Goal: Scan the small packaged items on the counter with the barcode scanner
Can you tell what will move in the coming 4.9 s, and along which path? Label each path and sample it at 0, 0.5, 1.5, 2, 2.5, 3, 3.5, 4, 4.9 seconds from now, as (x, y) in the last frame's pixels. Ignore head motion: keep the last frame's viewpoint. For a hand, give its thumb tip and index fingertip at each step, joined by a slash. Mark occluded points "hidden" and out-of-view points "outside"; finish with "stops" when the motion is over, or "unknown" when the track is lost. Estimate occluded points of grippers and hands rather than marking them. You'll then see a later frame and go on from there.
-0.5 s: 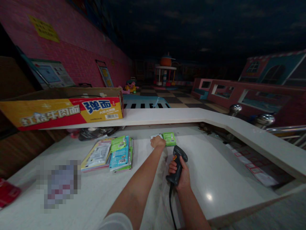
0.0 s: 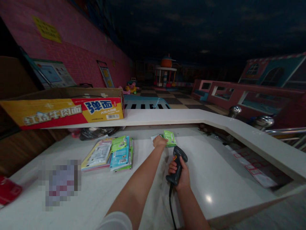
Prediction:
black handheld barcode scanner: (178, 164) (177, 166) (170, 179) (177, 167) (177, 169) (176, 168) stops
small green packet: (169, 136) (149, 147) (149, 148) (149, 148) (109, 142) (107, 148) (103, 147) stops
small white packet: (154, 137) (154, 137) (154, 137) (154, 137) (154, 137) (154, 137) (154, 137) (154, 137) (152, 145)
left hand: (168, 140)/(165, 140) (147, 152)/(147, 152) (144, 155)/(146, 155) (145, 156)/(147, 155) (102, 149)/(105, 148) (96, 151)/(96, 149) (106, 155)/(109, 150) (134, 150)/(137, 145) (150, 146)/(148, 148)
right hand: (179, 157)/(176, 159) (178, 158)/(174, 160) (165, 168)/(165, 174) (178, 161)/(175, 162) (177, 163)/(174, 163) (176, 163)/(173, 163) (176, 163)/(174, 162) (176, 161)/(174, 161) (177, 159)/(173, 160)

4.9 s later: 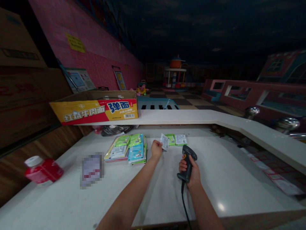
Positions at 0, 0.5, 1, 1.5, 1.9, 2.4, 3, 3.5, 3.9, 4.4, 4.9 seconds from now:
black handheld barcode scanner: (188, 162) (184, 167) (182, 175) (185, 164) (187, 164) (188, 165) (187, 165) (187, 164) stops
small white packet: (164, 142) (165, 149) (166, 148) (165, 149) (166, 149) (125, 141) (121, 146) stops
small green packet: (171, 139) (171, 139) (171, 139) (171, 139) (171, 139) (171, 139) (171, 139) (171, 139) (171, 139) (171, 139) (163, 144)
left hand: (161, 143)/(160, 145) (157, 147)/(156, 148) (157, 147)/(157, 148) (157, 148)/(157, 149) (158, 149)/(158, 150) (115, 145)/(114, 147) (124, 154)/(123, 148) (134, 151)/(134, 145) (164, 147)/(165, 144) (171, 142)/(164, 142) (162, 146)/(159, 147)
right hand: (188, 156)/(185, 157) (180, 158)/(179, 162) (172, 175)/(179, 179) (185, 156)/(182, 159) (187, 158)/(185, 159) (187, 159)/(185, 160) (186, 160)/(184, 160) (187, 158)/(184, 159) (187, 156)/(184, 158) stops

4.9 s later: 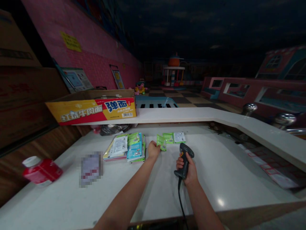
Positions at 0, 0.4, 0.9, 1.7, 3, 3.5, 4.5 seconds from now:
black handheld barcode scanner: (185, 160) (182, 162) (179, 171) (184, 160) (185, 160) (185, 159) (187, 158)
small green packet: (161, 142) (158, 143) (158, 143) (161, 145) (130, 140) stops
left hand: (161, 145)/(158, 146) (157, 147)/(156, 147) (157, 148)/(156, 148) (159, 150)/(159, 150) (137, 148)/(135, 142) (147, 147)/(147, 142) (175, 142)/(172, 138)
right hand: (185, 152)/(182, 155) (181, 154)/(178, 158) (172, 162)/(174, 168) (184, 153)/(182, 154) (185, 154)/(183, 155) (185, 152)/(183, 154) (187, 150)/(184, 153)

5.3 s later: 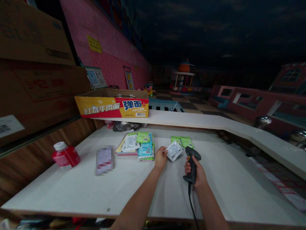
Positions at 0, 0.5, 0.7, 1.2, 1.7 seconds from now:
black handheld barcode scanner: (192, 163) (196, 177) (198, 179) (191, 166) (193, 161)
right hand: (190, 155)/(188, 159) (187, 175)/(193, 179) (189, 178)/(195, 183) (187, 158)/(187, 162) (192, 154)/(190, 156)

